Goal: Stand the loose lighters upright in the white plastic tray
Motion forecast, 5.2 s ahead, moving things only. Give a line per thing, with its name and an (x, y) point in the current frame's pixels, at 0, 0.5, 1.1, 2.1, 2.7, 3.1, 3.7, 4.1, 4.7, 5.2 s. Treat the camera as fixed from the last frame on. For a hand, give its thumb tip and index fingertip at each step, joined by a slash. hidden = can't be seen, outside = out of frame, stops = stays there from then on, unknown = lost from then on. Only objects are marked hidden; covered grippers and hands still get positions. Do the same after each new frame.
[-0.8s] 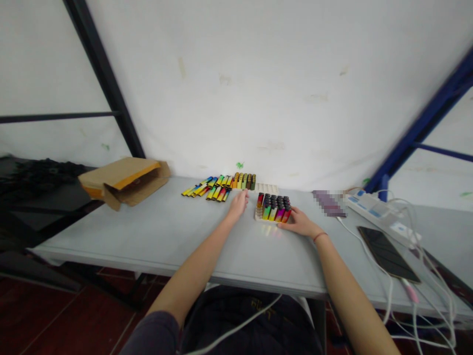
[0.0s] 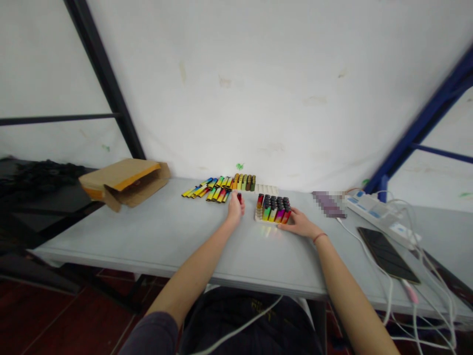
red and yellow lighter: (239, 199) (240, 199) (259, 202) stops
red and yellow lighter: hidden hidden hidden hidden (227, 192) (237, 192) (243, 198) stops
left hand: (235, 191)/(240, 201) (236, 188)/(242, 200) (258, 199)/(260, 196) (245, 195)/(246, 191) (224, 190)/(226, 192) (234, 187)/(237, 193) (243, 189)/(244, 194) (242, 186)/(244, 201) (240, 187)/(245, 201) (240, 192)/(243, 202)

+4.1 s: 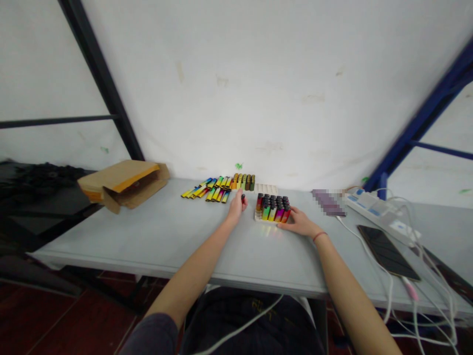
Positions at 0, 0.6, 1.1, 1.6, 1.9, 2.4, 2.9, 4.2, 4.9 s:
red and yellow lighter: (243, 199) (243, 200) (242, 201) (241, 200) (241, 200) (253, 197) (260, 203) stops
blue and yellow lighter: (225, 196) (225, 196) (225, 196) (225, 196) (225, 196) (225, 196) (225, 196) (234, 198) (242, 202)
left hand: (241, 186)/(243, 201) (239, 187)/(244, 200) (239, 191)/(242, 202) (237, 189)/(242, 201) (238, 191)/(242, 202) (257, 195)/(254, 195) (261, 205)/(261, 199) (236, 201)/(237, 200) (240, 195)/(242, 195)

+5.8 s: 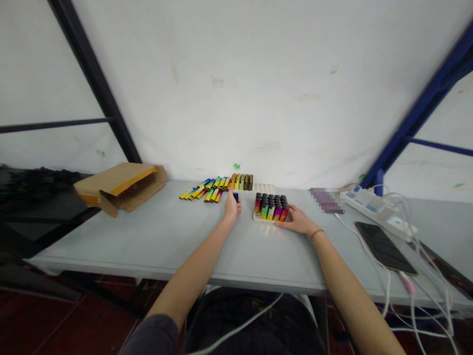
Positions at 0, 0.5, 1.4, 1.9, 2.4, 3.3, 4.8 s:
blue and yellow lighter: (236, 198) (235, 198) (249, 201) (256, 202) stops

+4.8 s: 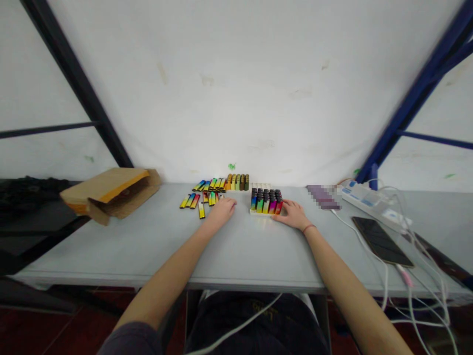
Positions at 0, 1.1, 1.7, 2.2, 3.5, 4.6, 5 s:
purple and yellow lighter: (233, 204) (237, 202) (236, 205) (235, 205) (253, 208) (283, 202) (267, 192)
white tray filled with lighters: (266, 204) (266, 204) (269, 207) (269, 207) (268, 208) (297, 206) (279, 195)
white plastic tray: (261, 185) (261, 185) (261, 185) (261, 185) (261, 185) (260, 200) (255, 213)
left hand: (233, 207)/(237, 206) (247, 199)/(238, 197) (232, 192)/(236, 208) (232, 197)/(235, 207) (254, 208)/(255, 201) (267, 212)/(267, 211) (261, 228)/(263, 227)
right hand: (271, 217)/(277, 205) (271, 217)/(276, 205) (274, 220)/(275, 206) (274, 220)/(275, 206) (273, 220)/(274, 205) (300, 219)/(304, 212) (283, 206)/(287, 203)

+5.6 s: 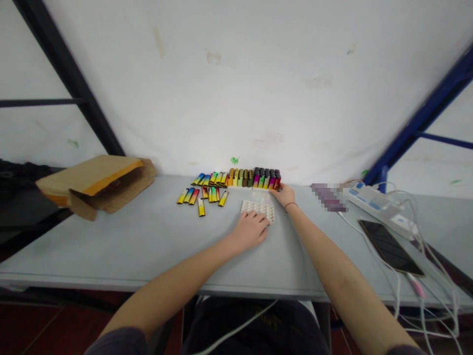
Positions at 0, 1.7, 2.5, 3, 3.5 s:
gold and yellow lighter: (223, 198) (243, 196) (234, 199) (232, 198) hidden
left hand: (266, 230)/(267, 226) (240, 188)/(244, 196) (230, 193)/(235, 202) (229, 191)/(233, 201) unknown
right hand: (271, 190)/(274, 187) (270, 221)/(269, 205) (270, 221)/(269, 205) (270, 221)/(270, 205) (269, 222)/(273, 202)

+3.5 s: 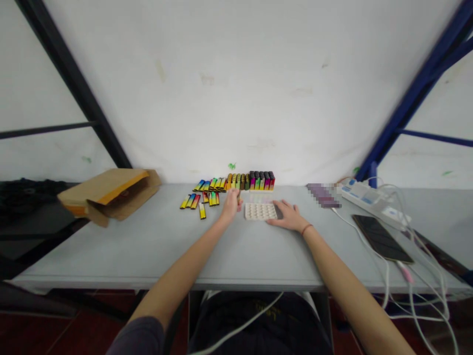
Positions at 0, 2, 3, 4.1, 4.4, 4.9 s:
gold and yellow lighter: (202, 211) hidden (235, 197) (248, 196) (269, 197) (270, 202)

